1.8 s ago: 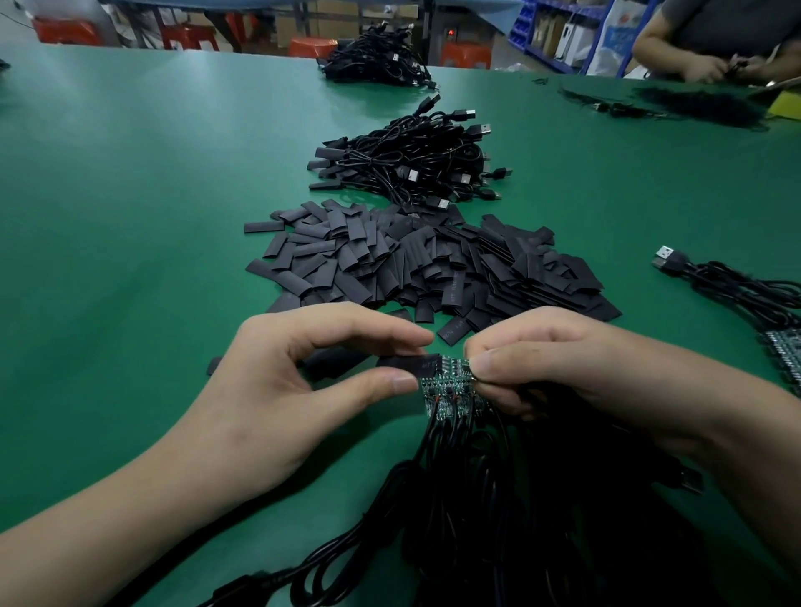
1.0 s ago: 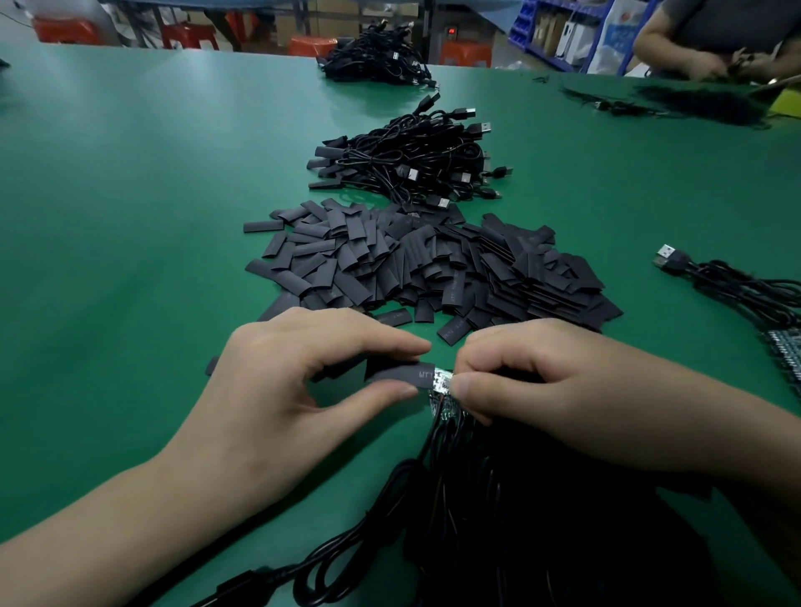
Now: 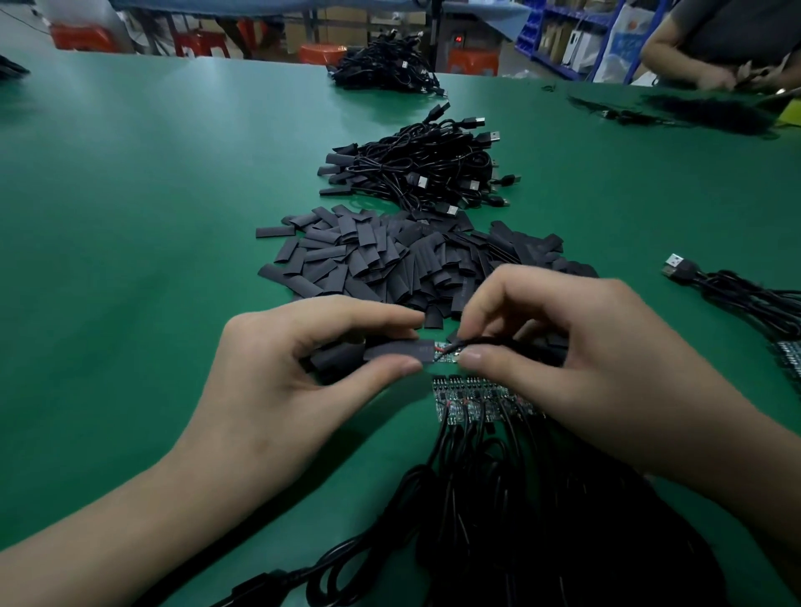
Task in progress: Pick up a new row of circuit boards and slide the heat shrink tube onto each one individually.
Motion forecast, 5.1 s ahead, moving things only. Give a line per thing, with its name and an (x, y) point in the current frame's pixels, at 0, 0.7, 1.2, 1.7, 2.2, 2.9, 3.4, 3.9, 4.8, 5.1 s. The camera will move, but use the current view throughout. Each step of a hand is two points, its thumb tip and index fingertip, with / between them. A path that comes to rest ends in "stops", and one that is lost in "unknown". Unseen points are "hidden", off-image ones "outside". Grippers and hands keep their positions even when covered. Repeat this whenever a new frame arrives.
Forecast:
row of circuit boards with black cables: (491, 400) (491, 400) (491, 400) (491, 400) (491, 400) (491, 400) (491, 400) (491, 400) (491, 400) (477, 376)
black USB cable with circuit board: (461, 348) (448, 343) (448, 339) (451, 344) (463, 336) (464, 367) (451, 364) (465, 357) (416, 94) (402, 146)
black heat shrink tube: (403, 353) (398, 344) (404, 340) (409, 345) (412, 311) (410, 315) (385, 296) (390, 291) (372, 112) (346, 149)
left hand: (415, 367)/(422, 320) (412, 353)/(412, 305) (410, 352)/(416, 301) (412, 358)/(415, 307) (397, 323)/(393, 287) (424, 346)/(400, 273) (398, 320)/(375, 262) (406, 324)/(368, 251) (470, 412)/(451, 342) (474, 416)/(459, 363)
right hand: (458, 363)/(468, 346) (454, 346)/(455, 347) (450, 343)/(450, 336) (448, 347)/(451, 342) (449, 336)/(452, 336) (437, 359)/(442, 355) (414, 377)/(423, 364) (420, 371)/(408, 360) (411, 102)/(401, 92) (381, 141)/(372, 136)

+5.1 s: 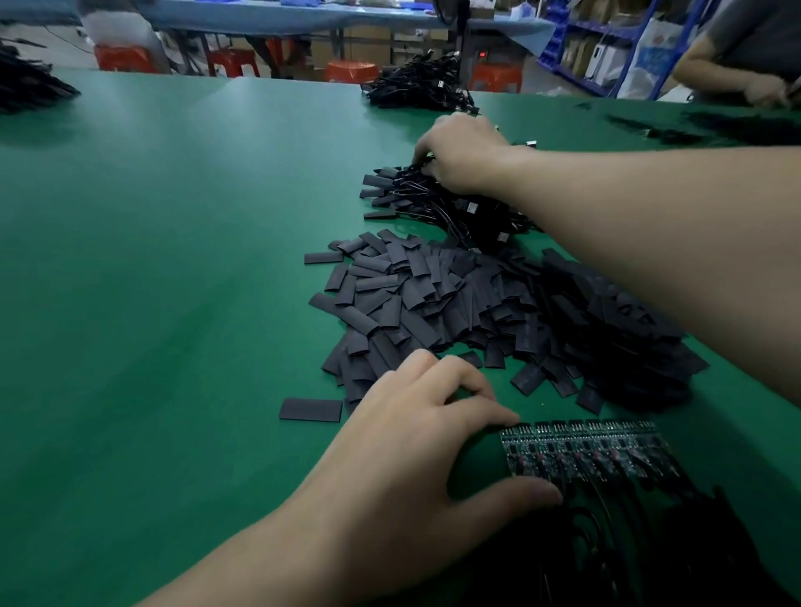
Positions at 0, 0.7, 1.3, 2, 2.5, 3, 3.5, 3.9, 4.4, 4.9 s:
row of circuit boards with black cables: (586, 451) (574, 465) (589, 449) (592, 440) (586, 483) stops
black USB cable with circuit board: (512, 456) (508, 454) (505, 454) (490, 408) (729, 266) (552, 370) (543, 384) (538, 390) (532, 406) (531, 432)
black heat shrink tube: hidden hidden hidden hidden (432, 401) (480, 419) (491, 413) (482, 392) (485, 409) (498, 436)
left hand: (571, 488)/(533, 414) (522, 459)/(528, 421) (528, 441)/(526, 381) (506, 393)/(504, 346) (486, 414)/(446, 386) (495, 400)/(491, 416) (524, 444)/(519, 401) (497, 413)/(496, 386) (506, 431)/(517, 397) (519, 460)/(517, 410)
right hand: (427, 164)/(417, 158) (544, 433)/(541, 430) (517, 428)/(525, 431) (542, 423)/(513, 394) (789, 253)/(739, 299) (537, 393)/(538, 401) (519, 400)/(520, 425) (567, 389)/(560, 433) (550, 407)/(560, 459) (536, 431)/(540, 480)

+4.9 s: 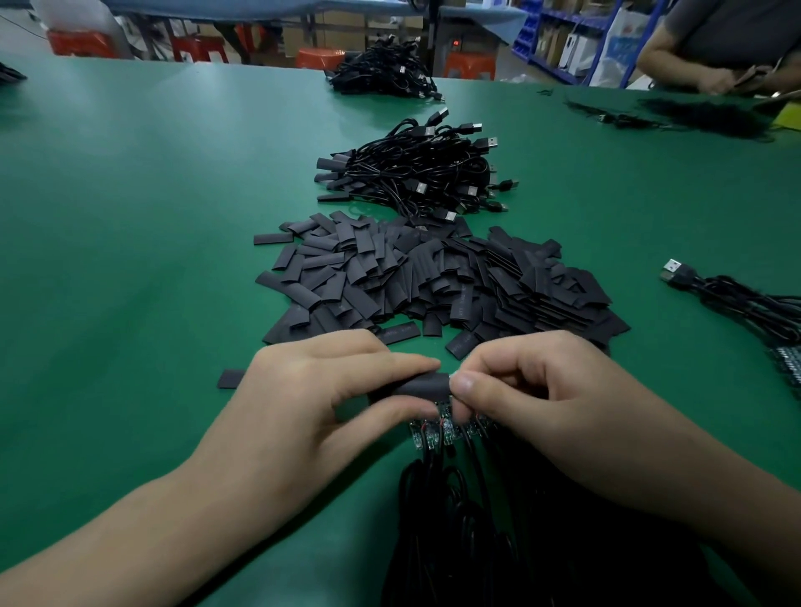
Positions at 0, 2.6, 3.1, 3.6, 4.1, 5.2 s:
row of circuit boards with black cables: (461, 431) (461, 431) (460, 402) (456, 384) (451, 389) (492, 409)
black USB cable with circuit board: (456, 388) (480, 369) (447, 121) (388, 137) hidden hidden
black heat shrink tube: (417, 388) (393, 316) (405, 113) (345, 130) (335, 138) (335, 138)
black USB cable with circuit board: (419, 436) (419, 436) (402, 413) (405, 391) (407, 393) (406, 360)
left hand: (433, 408)/(437, 366) (418, 344)/(400, 247) (471, 435)/(442, 388) (437, 407)/(445, 363) (434, 383)/(428, 331) (422, 352)/(405, 312)
right hand: (448, 380)/(454, 426) (446, 380)/(447, 369) (439, 119)/(438, 124) (366, 142)/(385, 131) (441, 362)/(445, 380) (449, 367)/(428, 350)

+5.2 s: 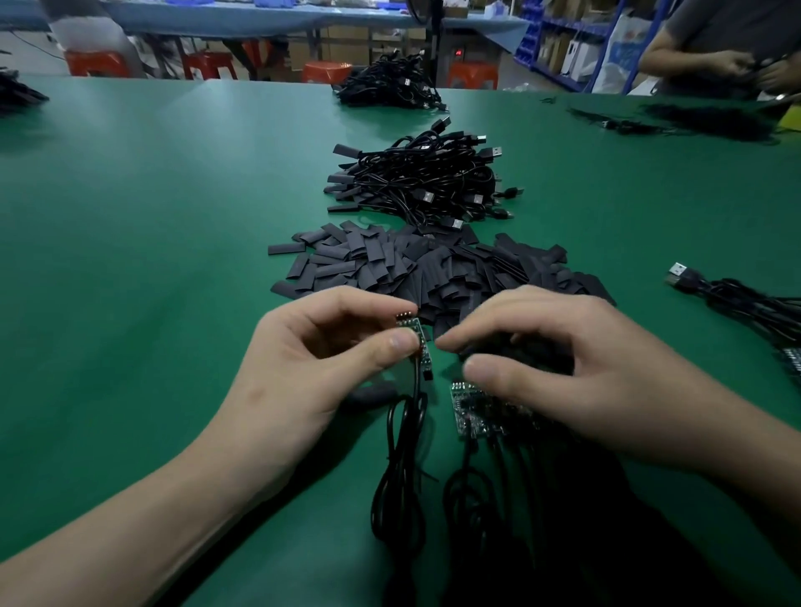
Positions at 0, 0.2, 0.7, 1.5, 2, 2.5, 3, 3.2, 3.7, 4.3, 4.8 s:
row of circuit boards with black cables: (501, 407) (490, 423) stops
black USB cable with circuit board: (419, 360) (420, 364) (663, 239) (485, 349) (478, 336) (464, 370) (459, 379) (465, 380) (467, 382) (467, 364) (459, 378)
black heat shrink tube: (372, 397) (372, 397) (367, 399) (422, 371) (402, 360) (409, 368) (412, 379) (419, 381) (425, 390) (417, 368) (424, 380)
black USB cable with circuit board: (461, 413) (463, 417) (471, 426) stops
left hand: (433, 354)/(417, 317) (414, 343)/(425, 310) (420, 409)/(399, 392) (433, 356)/(438, 369) (422, 385)/(428, 340) (436, 393)/(432, 355) (430, 398)/(437, 370) (434, 399)/(439, 370) (449, 411)/(451, 374) (428, 380)/(433, 353) (434, 384)/(436, 370)
right hand: (459, 368)/(439, 353) (414, 366)/(416, 394) (623, 187)/(632, 230) (435, 355)/(441, 376) (488, 320)/(463, 361) (461, 357)/(463, 399) (462, 371)/(468, 417) (466, 361)/(464, 405) (463, 369)/(467, 413) (474, 367)/(480, 371) (456, 377)/(459, 379)

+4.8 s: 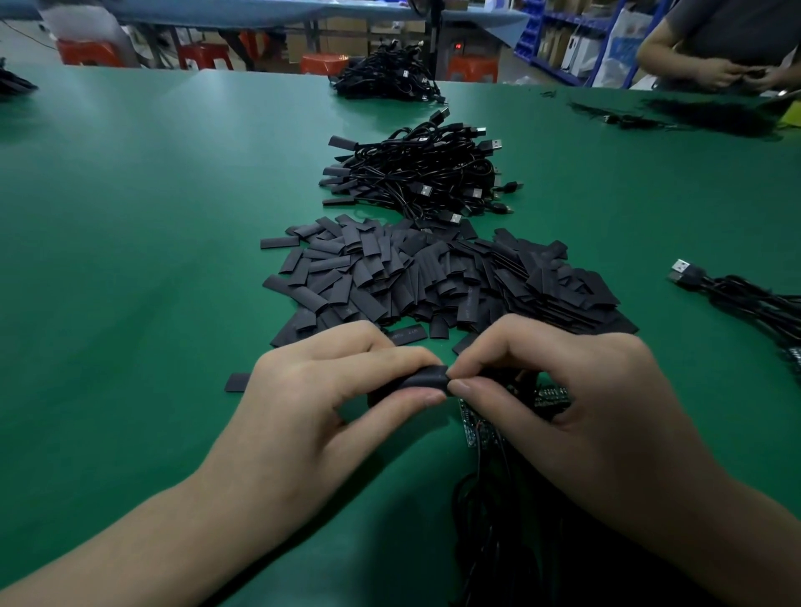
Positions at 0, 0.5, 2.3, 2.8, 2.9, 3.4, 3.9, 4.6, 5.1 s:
row of circuit boards with black cables: (486, 426) (486, 426) (486, 426) (486, 426) (486, 426) (486, 426) (486, 426) (504, 396) (501, 371)
black USB cable with circuit board: (456, 379) (460, 362) (484, 376) (479, 392) (480, 392) (482, 398) (512, 241) (394, 139) hidden
black heat shrink tube: (419, 380) (410, 354) (430, 330) (426, 346) (427, 349) (421, 337) (452, 243) (355, 138) hidden
black USB cable with circuit board: (469, 428) (469, 428) (469, 428) (469, 428) (469, 428) (469, 428) (469, 428) (478, 403) (458, 378)
left hand: (429, 385)/(432, 369) (417, 367)/(419, 332) (418, 375)/(405, 309) unknown
right hand: (452, 378)/(455, 380) (464, 362)/(458, 386) (445, 376)/(429, 373) (443, 387)/(444, 404) (441, 387)/(446, 404) (438, 397)/(435, 389) (470, 248)/(460, 235) (381, 119)/(375, 107) (470, 363)/(477, 368)

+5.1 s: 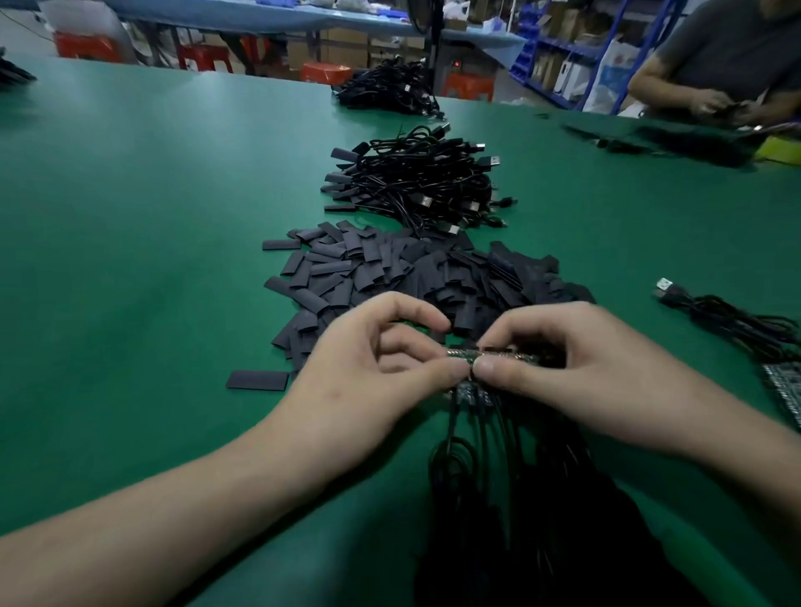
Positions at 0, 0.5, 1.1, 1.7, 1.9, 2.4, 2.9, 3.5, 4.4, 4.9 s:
row of circuit boards with black cables: (498, 375) (503, 380) (505, 396) (522, 406) (513, 410) (494, 428) stops
black USB cable with circuit board: (456, 382) (456, 388) (463, 401) (459, 379) (449, 355) (486, 339) (515, 326) (508, 332) (482, 376) (483, 379)
black heat shrink tube: hidden hidden hidden hidden hidden (353, 386) (366, 371) (460, 346) (446, 365) (448, 371)
left hand: (467, 371)/(449, 335) (460, 376)/(463, 336) (465, 391)/(480, 354) (460, 359)/(479, 311) (460, 349)/(460, 304) (436, 294)/(427, 296) (404, 344)/(384, 334) (484, 353)/(480, 338) (454, 382)/(458, 351) (456, 387)/(459, 371)
right hand: (468, 367)/(474, 373) (468, 378)/(473, 387) (483, 397)/(486, 405) (488, 404)/(490, 416) (477, 395)/(461, 353) unknown

